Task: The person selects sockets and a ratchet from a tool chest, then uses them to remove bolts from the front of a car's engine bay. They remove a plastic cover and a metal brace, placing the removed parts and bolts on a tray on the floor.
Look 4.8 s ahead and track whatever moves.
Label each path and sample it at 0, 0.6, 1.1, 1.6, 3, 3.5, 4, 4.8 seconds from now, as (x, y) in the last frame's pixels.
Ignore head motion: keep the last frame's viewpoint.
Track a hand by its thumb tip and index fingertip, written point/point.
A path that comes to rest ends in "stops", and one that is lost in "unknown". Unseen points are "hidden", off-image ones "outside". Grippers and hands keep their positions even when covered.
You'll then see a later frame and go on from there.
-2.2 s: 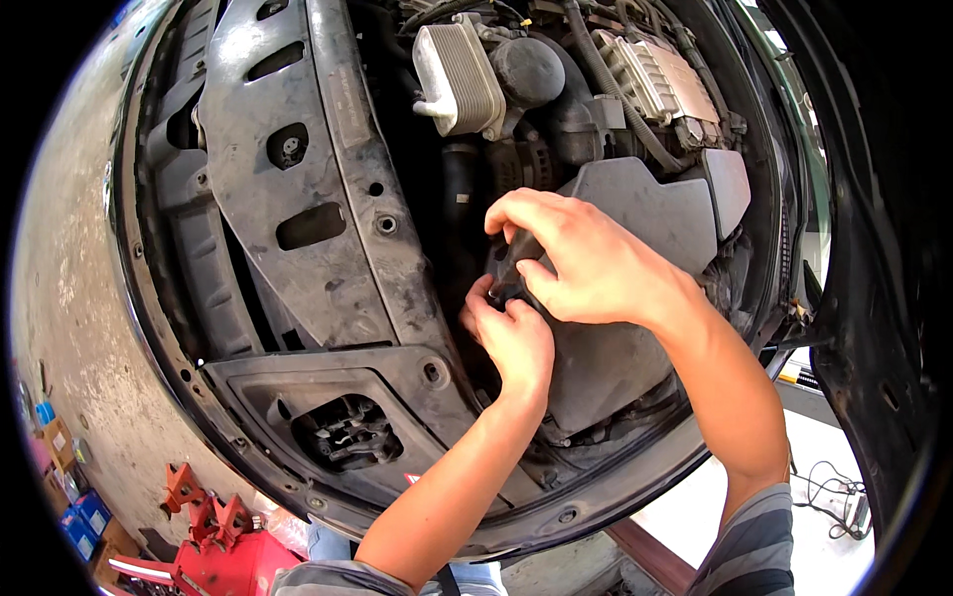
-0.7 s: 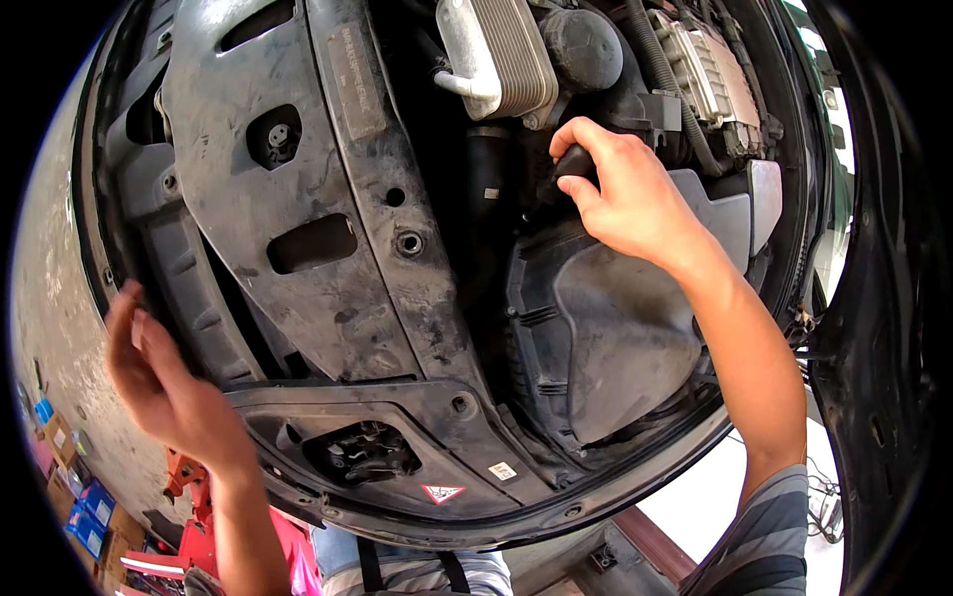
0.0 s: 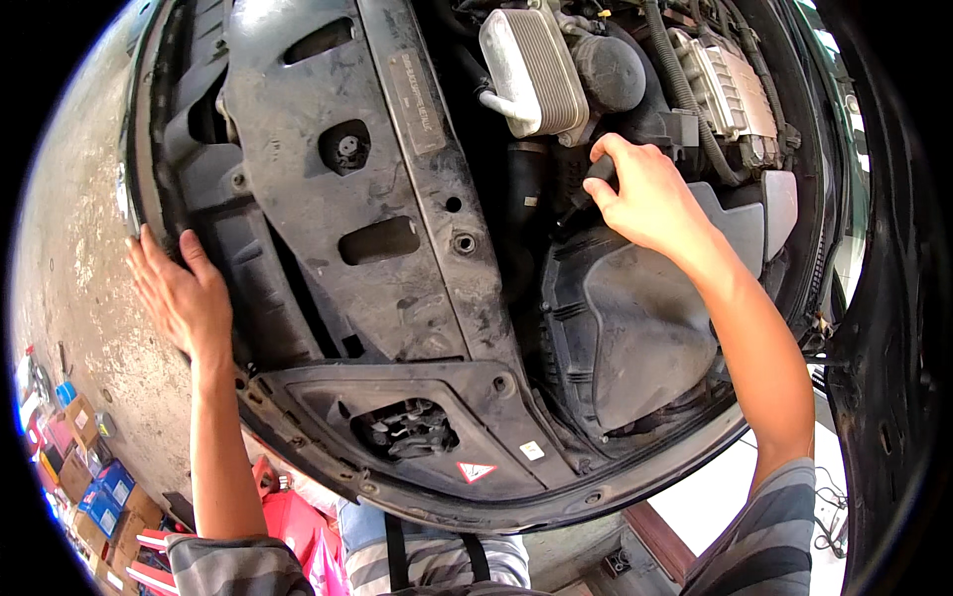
left hand: (185, 230)/(139, 226) (189, 224)/(153, 213) (195, 219)/(150, 214) (198, 215)/(149, 213) (203, 211)/(148, 211) unknown
right hand: (596, 182)/(602, 160) (598, 172)/(618, 158) (608, 192)/(599, 163) (601, 185)/(599, 170) (581, 173)/(605, 165) (574, 175)/(592, 167) (594, 167)/(616, 163) (586, 184)/(591, 159)

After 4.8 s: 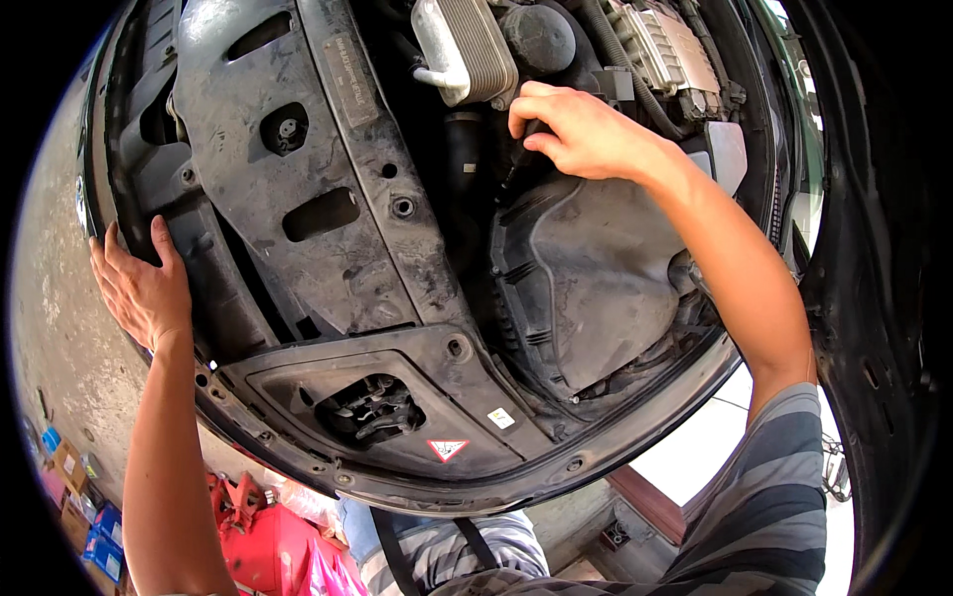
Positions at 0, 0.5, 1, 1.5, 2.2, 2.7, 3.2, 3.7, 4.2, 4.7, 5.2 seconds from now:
black-handled socket driver: (523, 152) (523, 158) (525, 155) (526, 149) (666, 185) (741, 203) (680, 154) (669, 153) (689, 371) outside (203, 573)
small chrome bit socket: hidden hidden hidden hidden (582, 224) (706, 219) (624, 157) hidden hidden hidden hidden
right hand: (520, 145)/(524, 122) (531, 134)/(543, 119) (526, 142)/(533, 127) (535, 141)/(531, 113) (697, 166)/(689, 152) (764, 188)/(760, 184) (703, 151)/(708, 147) (688, 149)/(695, 143) (708, 356)/(705, 334) outside (198, 571)/(204, 562)

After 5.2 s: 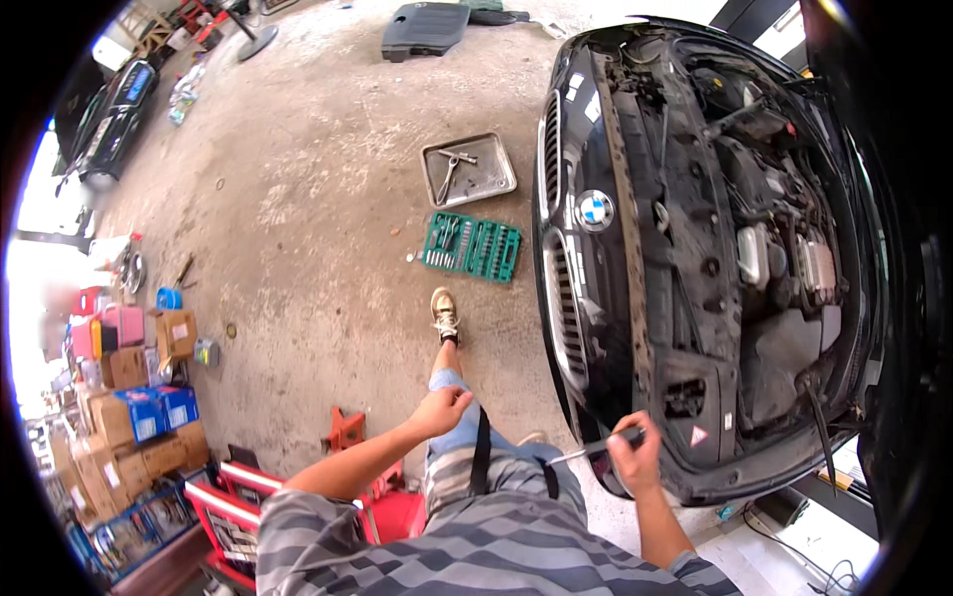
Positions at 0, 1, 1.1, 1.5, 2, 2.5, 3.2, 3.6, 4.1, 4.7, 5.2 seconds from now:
black-handled socket driver: (603, 444) (494, 313) (492, 314) (497, 334) (634, 569) outside outside (781, 588) (800, 566) (813, 492) (852, 370)
chrome extension bar: hidden hidden hidden hidden hidden hidden outside (767, 588) (778, 575) (780, 503) (829, 390)
left hand: (474, 396)/(469, 399) (492, 241)/(487, 238) (490, 241)/(486, 238) (482, 286)/(481, 288) (593, 541)/(582, 543) outside outside (762, 589)/(745, 590) (776, 573)/(761, 574) (770, 508)/(766, 507) (827, 398)/(821, 396)
right hand: (613, 437)/(621, 433) (502, 307)/(499, 312) (502, 308)/(498, 313) (505, 325)/(503, 331) (682, 594)/(670, 582) outside outside (793, 588)/(789, 586) (823, 559)/(815, 559) (833, 482)/(828, 475) (860, 359)/(859, 349)

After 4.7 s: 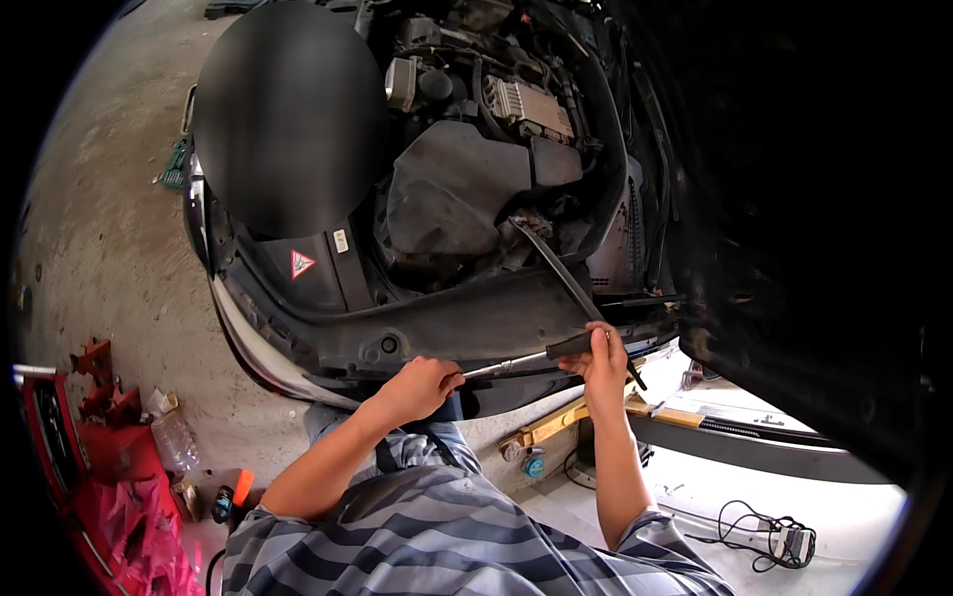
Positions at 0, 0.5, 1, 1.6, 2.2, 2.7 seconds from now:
black-handled socket driver: (558, 350) (575, 166) (596, 137) (541, 130) (497, 126) (496, 128)
chrome extension bar: (484, 370) (530, 191) (540, 175) (500, 149) hidden hidden
small chrome bit socket: hidden (517, 197) (509, 181) (484, 150) hidden hidden
left hand: (461, 377)/(458, 381) (515, 187)/(512, 196) (454, 190)/(461, 172) (466, 196)/(464, 188) (474, 186)/(468, 185) (474, 179)/(467, 181)
right hand: (598, 328)/(588, 324) (594, 161)/(591, 156) (605, 121)/(603, 118) (549, 114)/(556, 120) (498, 122)/(516, 113) (498, 128)/(512, 115)

